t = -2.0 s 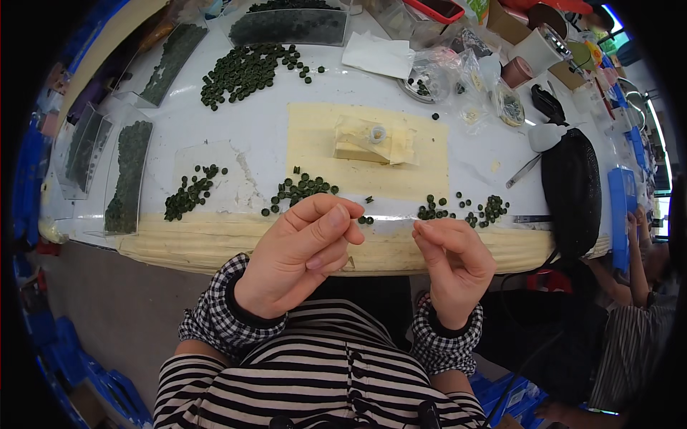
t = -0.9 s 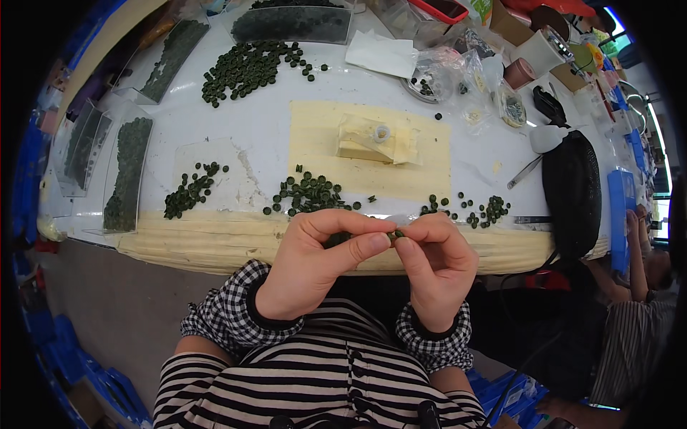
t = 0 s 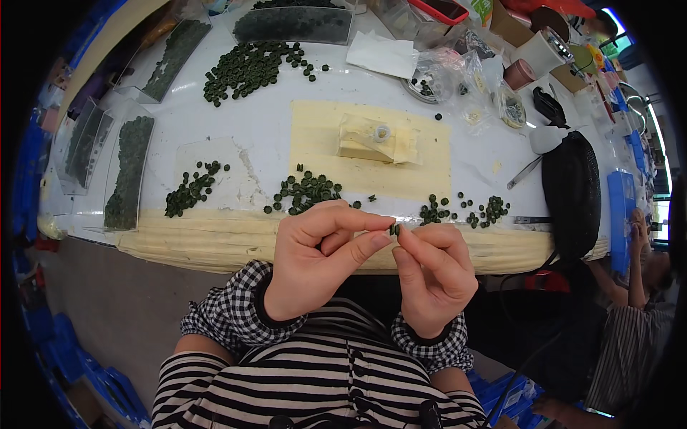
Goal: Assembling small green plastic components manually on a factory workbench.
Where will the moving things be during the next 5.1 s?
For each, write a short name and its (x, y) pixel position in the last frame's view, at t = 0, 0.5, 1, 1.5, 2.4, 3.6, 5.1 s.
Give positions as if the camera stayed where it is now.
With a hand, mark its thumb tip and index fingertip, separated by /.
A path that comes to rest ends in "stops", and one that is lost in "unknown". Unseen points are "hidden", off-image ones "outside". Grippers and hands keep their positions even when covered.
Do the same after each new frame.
handful of green plastic caps: hidden hidden hidden hidden hidden (336, 257) (345, 229)
left hand: (381, 244)/(386, 220) (375, 243)/(380, 226) (374, 245)/(381, 229) (374, 247)/(379, 230) (320, 205)/(321, 195) (357, 213)/(387, 207) (369, 220)/(395, 210)
right hand: (392, 250)/(402, 229) (386, 255)/(391, 234) (387, 258)/(392, 238) (385, 259)/(391, 238) (380, 226)/(384, 218) (424, 220)/(430, 206) (417, 241)/(428, 226)

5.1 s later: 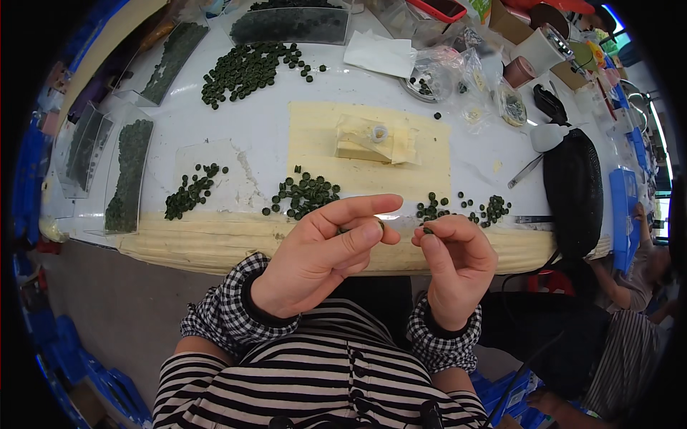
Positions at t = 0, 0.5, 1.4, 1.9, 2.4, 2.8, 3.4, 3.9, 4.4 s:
small green plastic cap: (381, 225) (389, 238) (393, 237) (393, 234) (388, 238) (385, 232) (385, 236) hidden hidden
small green plastic disc: (428, 231) (397, 237) (400, 236) (399, 233) (391, 238) (389, 232) (389, 236) hidden hidden
handful of green plastic caps: (343, 231) (345, 237) hidden hidden hidden hidden hidden hidden (289, 243)
left hand: (368, 222)/(394, 211) (378, 241)/(391, 224) (381, 248)/(386, 232) (379, 245)/(380, 228) (374, 246)/(381, 229) (370, 238)/(379, 222) (372, 245)/(380, 229) (327, 209)/(332, 196) (310, 204)/(333, 172)
right hand: (417, 241)/(427, 227) (397, 245)/(408, 236) (399, 244)/(408, 234) (400, 239)/(409, 230) (393, 254)/(395, 240) (394, 253)/(394, 231) (387, 257)/(389, 238) (438, 218)/(444, 209) (415, 215)/(424, 212)

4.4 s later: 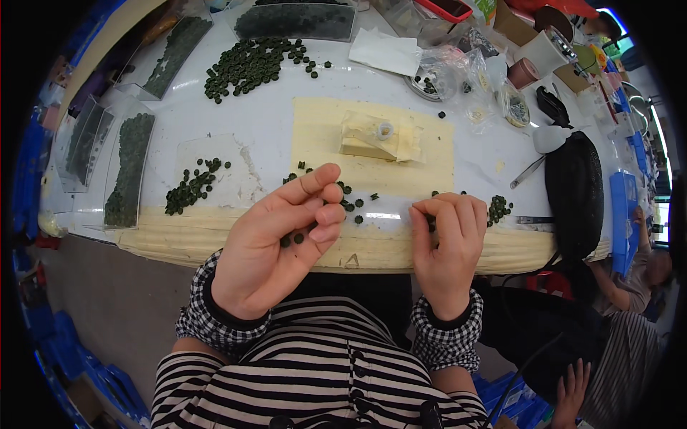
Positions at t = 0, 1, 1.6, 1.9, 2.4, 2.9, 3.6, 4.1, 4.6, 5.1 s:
small green plastic disc: hidden (429, 223) (436, 226) (430, 229) (409, 232) (404, 232) (399, 230) stops
handful of green plastic caps: (292, 239) hidden (344, 229) (347, 230) (350, 234) (343, 233) (340, 225) hidden hidden hidden
left hand: (314, 200)/(337, 168) (369, 220)/(386, 219) (376, 229)/(393, 210) (375, 230)/(396, 215) (381, 238)/(392, 223) (387, 245)/(394, 226) (385, 244)/(390, 224) stops
right hand: (418, 214)/(427, 211) (427, 228)/(434, 217) (434, 237)/(436, 222) (430, 238)/(432, 223) (407, 240)/(418, 231) (404, 240)/(414, 231) (404, 247)/(411, 228) (400, 250)/(406, 228) stops

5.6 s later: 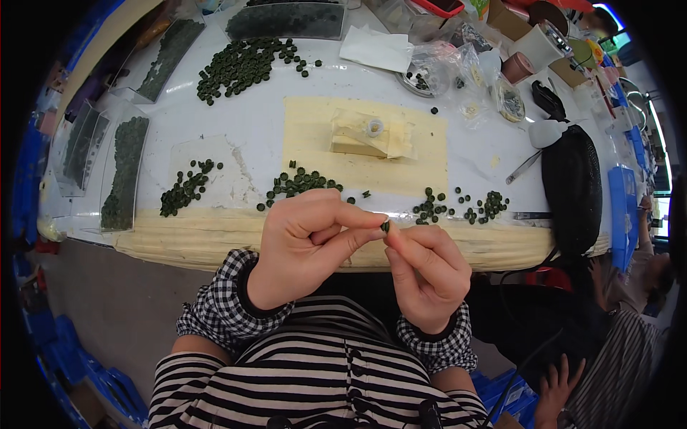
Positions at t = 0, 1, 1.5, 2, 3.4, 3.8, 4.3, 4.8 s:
small green plastic disc: hidden hidden (431, 218) (418, 223) (390, 227) (395, 226) (395, 227) (390, 230)
handful of green plastic caps: hidden (322, 249) (336, 225) (338, 225) hidden hidden hidden hidden
left hand: (371, 236)/(378, 219) (329, 196)/(367, 213) (361, 220)/(381, 209) (367, 223)/(389, 206) (379, 229)/(387, 224) (377, 237)/(388, 217) stops
right hand: (387, 247)/(389, 226) (423, 212)/(429, 207) (426, 228)/(431, 214) (420, 234)/(422, 218) (388, 244)/(392, 232) (389, 245)/(397, 227) (391, 247)/(398, 226) (388, 250)/(391, 230)

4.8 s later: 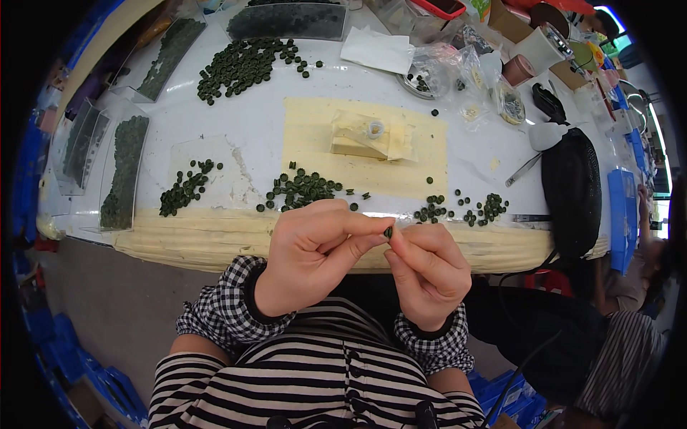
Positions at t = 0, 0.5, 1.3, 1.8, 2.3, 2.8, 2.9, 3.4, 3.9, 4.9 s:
small green plastic disc: (429, 180) (429, 180) hidden hidden (427, 216) (409, 231) (406, 233) (394, 239) (402, 242) (395, 233)
handful of green plastic caps: hidden hidden (269, 231) hidden hidden hidden hidden hidden (344, 244) hidden
left hand: (375, 240)/(390, 221) (372, 237)/(387, 218) (293, 184)/(313, 174) (349, 213)/(390, 234) (360, 232)/(390, 228) (362, 227)/(390, 217) (360, 225)/(388, 223) (375, 228)/(384, 249) (390, 236)/(396, 241) (376, 246)/(385, 226)
right hand: (388, 252)/(391, 232) (388, 249)/(389, 231) (428, 188)/(433, 183) (431, 205)/(432, 192) (423, 221)/(429, 208) (407, 238)/(414, 223) (403, 241)/(411, 228) (394, 249)/(404, 237) (402, 246)/(410, 239) (396, 242)/(404, 231)

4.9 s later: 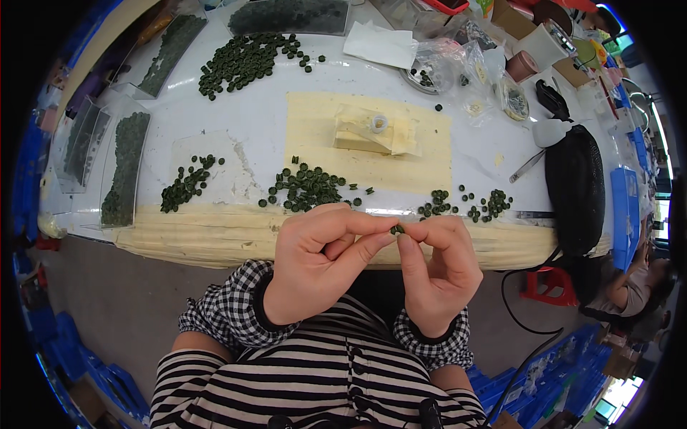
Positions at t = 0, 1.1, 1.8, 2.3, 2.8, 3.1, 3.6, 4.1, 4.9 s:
small green plastic disc: (399, 228) (394, 232) (392, 238) (388, 234) (386, 235) hidden hidden hidden hidden
small green plastic disc: hidden hidden hidden hidden hidden hidden hidden (424, 218) (415, 230)
left hand: (380, 242)/(389, 221) (376, 242)/(385, 221) (370, 242)/(388, 226) (373, 239)/(386, 222) (371, 241)/(386, 224) (329, 207)/(337, 189) (314, 205)/(343, 188) (369, 221)/(393, 235) (372, 215)/(389, 238)
right hand: (400, 237)/(408, 226) (395, 254)/(398, 232) (391, 255)/(395, 234) (390, 254)/(393, 233) (386, 256)/(389, 234) (430, 227)/(438, 218) (431, 211)/(437, 206) (424, 222)/(434, 223) (396, 242)/(401, 229)

